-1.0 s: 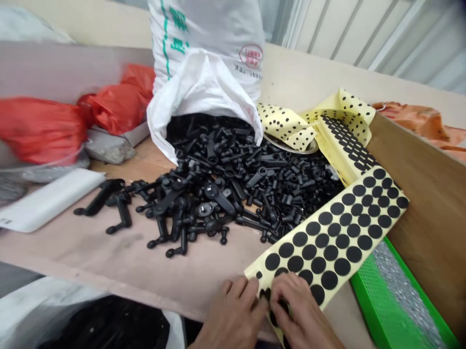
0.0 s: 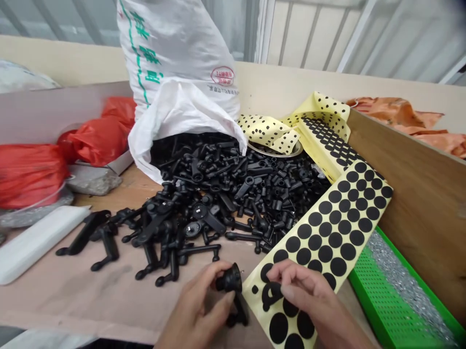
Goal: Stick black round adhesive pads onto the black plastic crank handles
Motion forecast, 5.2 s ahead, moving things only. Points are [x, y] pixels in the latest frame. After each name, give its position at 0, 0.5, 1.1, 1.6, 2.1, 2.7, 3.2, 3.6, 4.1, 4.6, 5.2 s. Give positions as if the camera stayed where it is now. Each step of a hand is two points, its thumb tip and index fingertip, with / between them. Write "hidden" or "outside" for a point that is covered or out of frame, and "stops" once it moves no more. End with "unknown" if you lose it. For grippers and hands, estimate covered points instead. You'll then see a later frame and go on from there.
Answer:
black plastic crank handle: [233, 290] [239, 285] [244, 285] [250, 287] [249, 289] [248, 287] [243, 289] outside hidden hidden hidden
black plastic crank handle: [200, 250] [200, 250] [200, 250] [200, 250] [200, 250] [200, 250] [200, 250] [200, 250] [200, 250] [209, 257] [188, 257]
black round adhesive pad: [272, 293] [267, 287] [263, 287] [260, 287] [258, 287] [256, 285] [251, 285] outside hidden hidden hidden
black round adhesive pad: [279, 328] [279, 328] [279, 328] [279, 328] [279, 328] [279, 328] [279, 328] [279, 328] [279, 328] [279, 328] [266, 316]
left hand: [225, 289]/[227, 269] [240, 294]/[237, 264] [249, 291]/[256, 276] [246, 292]/[260, 271] [247, 291]/[260, 272] [254, 286]/[258, 276] [246, 288]/[249, 278] [208, 346]/[223, 321] [163, 292]/[165, 272] [203, 253]/[206, 249] [214, 273]/[209, 281]
right hand: [282, 287]/[286, 297] [278, 282]/[282, 290] [273, 285]/[279, 291] [270, 284]/[277, 292] [267, 285]/[274, 294] [266, 283]/[270, 291] [269, 271]/[263, 271] [265, 320]/[253, 317] [279, 314]/[273, 308] [279, 307]/[272, 303] [283, 322]/[270, 332]

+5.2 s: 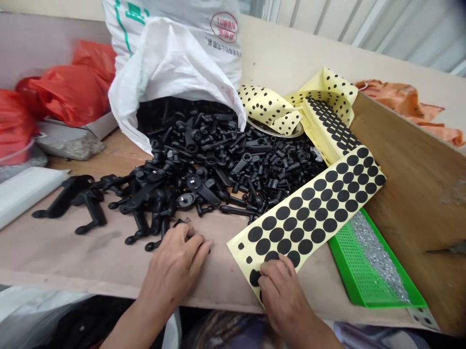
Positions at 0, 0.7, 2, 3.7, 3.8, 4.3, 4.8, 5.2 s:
black plastic crank handle: [181, 226] [208, 238] [245, 257] hidden hidden hidden hidden hidden
black plastic crank handle: [166, 231] [166, 231] [166, 231] [166, 231] [165, 233] [171, 242] [187, 246] [187, 247]
black round adhesive pad: [256, 277] [269, 275] [256, 254] hidden hidden hidden hidden hidden
black round adhesive pad: [269, 300] [269, 300] [269, 300] [269, 300] [269, 300] [269, 300] [269, 300] [252, 298]
left hand: [207, 240]/[202, 248] [208, 245]/[212, 223] [248, 261]/[253, 246] unknown
right hand: [270, 283]/[258, 291] [273, 287]/[270, 291] [265, 254]/[269, 261] [278, 291]/[270, 290] [275, 290]/[267, 288] [271, 286]/[266, 288] [270, 285]/[266, 285] [272, 295]/[262, 301]

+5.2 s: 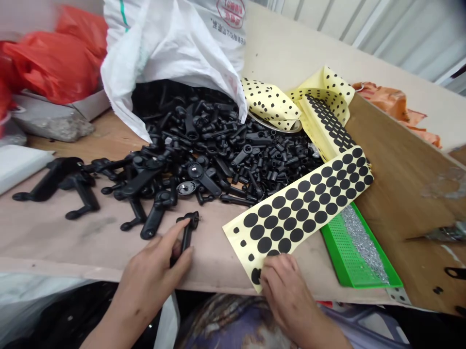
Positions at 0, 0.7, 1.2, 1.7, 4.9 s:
black plastic crank handle: [186, 235] [196, 240] [245, 254] [249, 257] hidden
black round adhesive pad: [257, 276] [254, 287] [262, 259] [257, 257] hidden
left hand: [188, 245]/[186, 221] [201, 240]/[201, 225] [244, 253]/[252, 242] [245, 251]/[253, 243] [153, 244]/[153, 228]
right hand: [270, 279]/[260, 285] [270, 286]/[263, 293] [274, 254]/[276, 263] [269, 253]/[272, 261] [275, 266]/[264, 268]

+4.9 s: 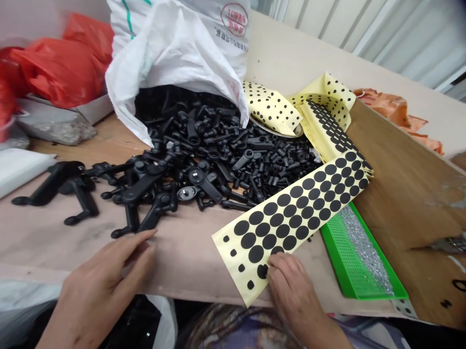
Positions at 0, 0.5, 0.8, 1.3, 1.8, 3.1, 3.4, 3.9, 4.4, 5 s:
black plastic crank handle: [155, 213] [148, 215] [156, 211] [145, 203] [230, 258] [245, 258] [244, 258] [242, 256] [234, 261] [239, 279]
black round adhesive pad: [264, 271] [265, 278] [264, 272] [262, 259] [266, 257] [254, 257] [253, 257] [250, 254] [245, 254] [240, 263]
left hand: [153, 251]/[153, 234] [146, 225]/[140, 211] [146, 223]/[156, 203] [151, 210]/[146, 191] [223, 266]/[230, 258] [235, 270]/[250, 242] [246, 262]/[250, 243] [245, 256]/[246, 246] [238, 262]/[240, 247] [240, 268]/[241, 254]
right hand: [277, 275]/[265, 277] [278, 285]/[265, 283] unknown

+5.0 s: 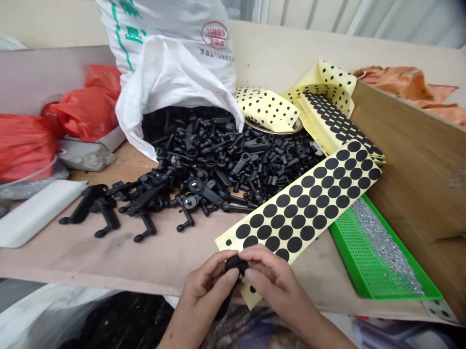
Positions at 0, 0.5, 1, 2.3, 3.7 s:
black plastic crank handle: [230, 278] [222, 298] hidden hidden hidden
black plastic crank handle: [186, 213] [186, 213] [186, 213] [183, 239] [237, 265]
black round adhesive pad: [236, 264] [225, 285] hidden hidden hidden
black round adhesive pad: hidden hidden [258, 259] [259, 262] [247, 265]
left hand: [236, 268]/[240, 255] [221, 285]/[228, 274] unknown
right hand: [247, 273]/[237, 261] [233, 293]/[219, 286] [272, 254]/[262, 255] [269, 267]/[264, 273] [254, 263]/[261, 271]

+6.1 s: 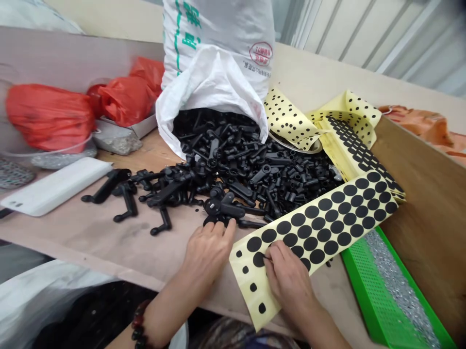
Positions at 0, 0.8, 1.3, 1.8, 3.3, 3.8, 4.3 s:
yellow sheet of black round pads: [317, 236] [309, 236] [309, 231] [301, 234] [305, 232] stops
black plastic crank handle: [232, 223] [232, 223] [232, 223] [223, 216] [230, 201] [248, 234] [254, 259]
black round adhesive pad: [259, 259] [256, 265] [256, 266] [259, 282] [276, 265] [281, 263] [274, 260]
left hand: [222, 235]/[231, 225] [220, 236]/[227, 236] [232, 250]/[237, 250] [213, 223]/[214, 216] [234, 190]/[235, 185] [235, 250]/[249, 237] [260, 256]/[267, 249]
right hand: [270, 258]/[266, 264] [269, 266]/[260, 275] [272, 273]/[258, 276] [272, 285]/[264, 288] [285, 264]/[286, 275] [291, 266]/[287, 267] [286, 261]/[289, 271]

